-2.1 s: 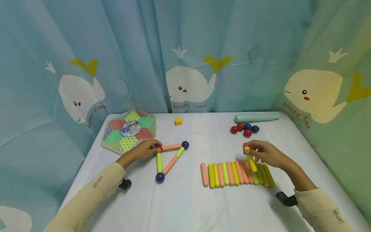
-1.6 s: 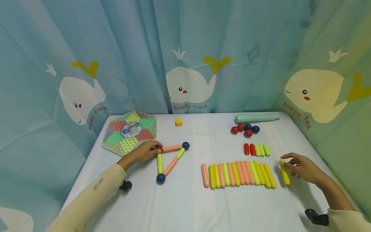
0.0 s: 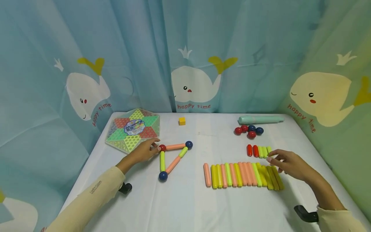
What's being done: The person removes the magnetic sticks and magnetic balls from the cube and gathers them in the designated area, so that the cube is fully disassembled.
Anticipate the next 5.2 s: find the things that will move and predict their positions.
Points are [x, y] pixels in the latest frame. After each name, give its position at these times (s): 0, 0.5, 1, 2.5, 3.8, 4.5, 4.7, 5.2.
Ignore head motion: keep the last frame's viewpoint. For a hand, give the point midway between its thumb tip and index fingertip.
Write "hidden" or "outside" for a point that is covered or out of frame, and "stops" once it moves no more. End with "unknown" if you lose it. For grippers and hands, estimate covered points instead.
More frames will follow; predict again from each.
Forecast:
blue magnetic ball: [189, 145] [189, 145] [189, 143] [209, 141] [268, 129] stops
right hand: [273, 159] [206, 141] [193, 148] [213, 143] [276, 130] [277, 129] [274, 124] [208, 150]

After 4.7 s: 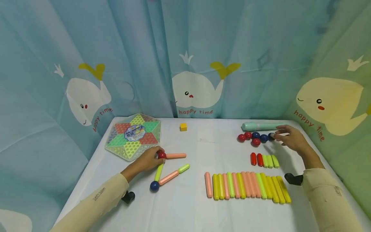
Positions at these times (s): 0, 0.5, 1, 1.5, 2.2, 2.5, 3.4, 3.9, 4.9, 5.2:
short lime green magnetic stick: [184, 168] [184, 168] [182, 170] [180, 172] [186, 165] [216, 158] [248, 159] stops
right hand: [280, 132] [209, 158] [186, 173] [184, 176] [190, 163] [215, 151] [252, 150] [210, 151] [175, 159] [174, 159]

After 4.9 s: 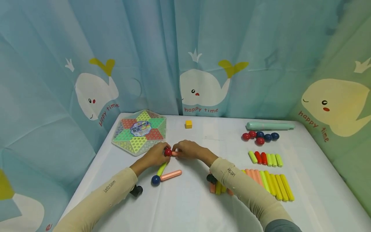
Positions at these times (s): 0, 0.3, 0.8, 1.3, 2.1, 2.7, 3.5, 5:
long pink magnetic stick: [177, 154] [176, 154] [178, 154] [220, 150] [301, 183] [294, 188] stops
long pink magnetic stick: [171, 175] [171, 175] [171, 175] [171, 175] [171, 175] [171, 175] [171, 175] [195, 176]
right hand: [181, 155] [180, 155] [183, 155] [219, 147] [302, 176] [298, 179] [215, 167] [194, 170]

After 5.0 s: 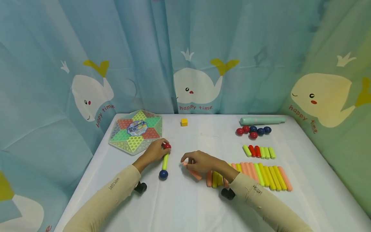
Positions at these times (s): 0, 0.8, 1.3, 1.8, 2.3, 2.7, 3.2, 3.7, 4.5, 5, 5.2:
long pink magnetic stick: [192, 171] [203, 175] stops
red magnetic ball: [168, 147] [167, 147] [168, 147] [169, 148] [169, 148] [177, 146] [181, 147] [187, 144] [231, 128] [232, 131] [232, 130]
long lime green magnetic stick: [165, 161] [166, 162] [166, 161] [167, 161] [167, 161] [168, 157] stops
blue magnetic ball: [163, 175] [163, 175] [163, 175] [163, 175] [169, 175] [162, 166] [159, 159] [157, 157] [162, 150] [163, 149] [164, 148]
red magnetic ball: [239, 131] [239, 131] [239, 131] [239, 131] [239, 131] [239, 131] [239, 131] [239, 131] [239, 135] [238, 137] [237, 139]
left hand: [177, 147] [177, 147] [177, 147] [172, 145] [175, 169] [171, 165] [171, 160] stops
right hand: [191, 166] [208, 166] [206, 170] [206, 160] [183, 147] [182, 149] [185, 152] [192, 147] [235, 129] stops

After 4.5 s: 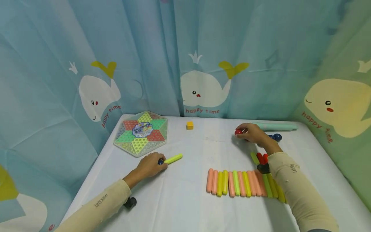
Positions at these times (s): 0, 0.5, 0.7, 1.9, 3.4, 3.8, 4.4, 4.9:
long lime green magnetic stick: [173, 159] [174, 159] [174, 158] [176, 159] [191, 166] [207, 170] [204, 177] [204, 177]
blue magnetic ball: [161, 161] [161, 162] [161, 161] [162, 161] [170, 163] stops
red magnetic ball: [246, 141] [246, 143] [245, 146] [236, 157] stops
left hand: [173, 165] [174, 164] [174, 164] [175, 164] [180, 166] stops
right hand: [242, 134] [243, 137] [244, 137] [221, 144] [191, 165] [207, 164] [208, 169] [214, 166]

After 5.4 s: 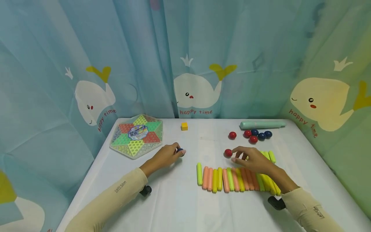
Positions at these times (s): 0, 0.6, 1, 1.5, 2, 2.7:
blue magnetic ball: [180, 151] [215, 147] [221, 148] [222, 142] [221, 136] [220, 135]
left hand: [190, 153] [222, 149] [229, 149] [230, 143] [228, 136] [206, 137]
right hand: [239, 158] [304, 157] [311, 162] [310, 163] [311, 159] [306, 154]

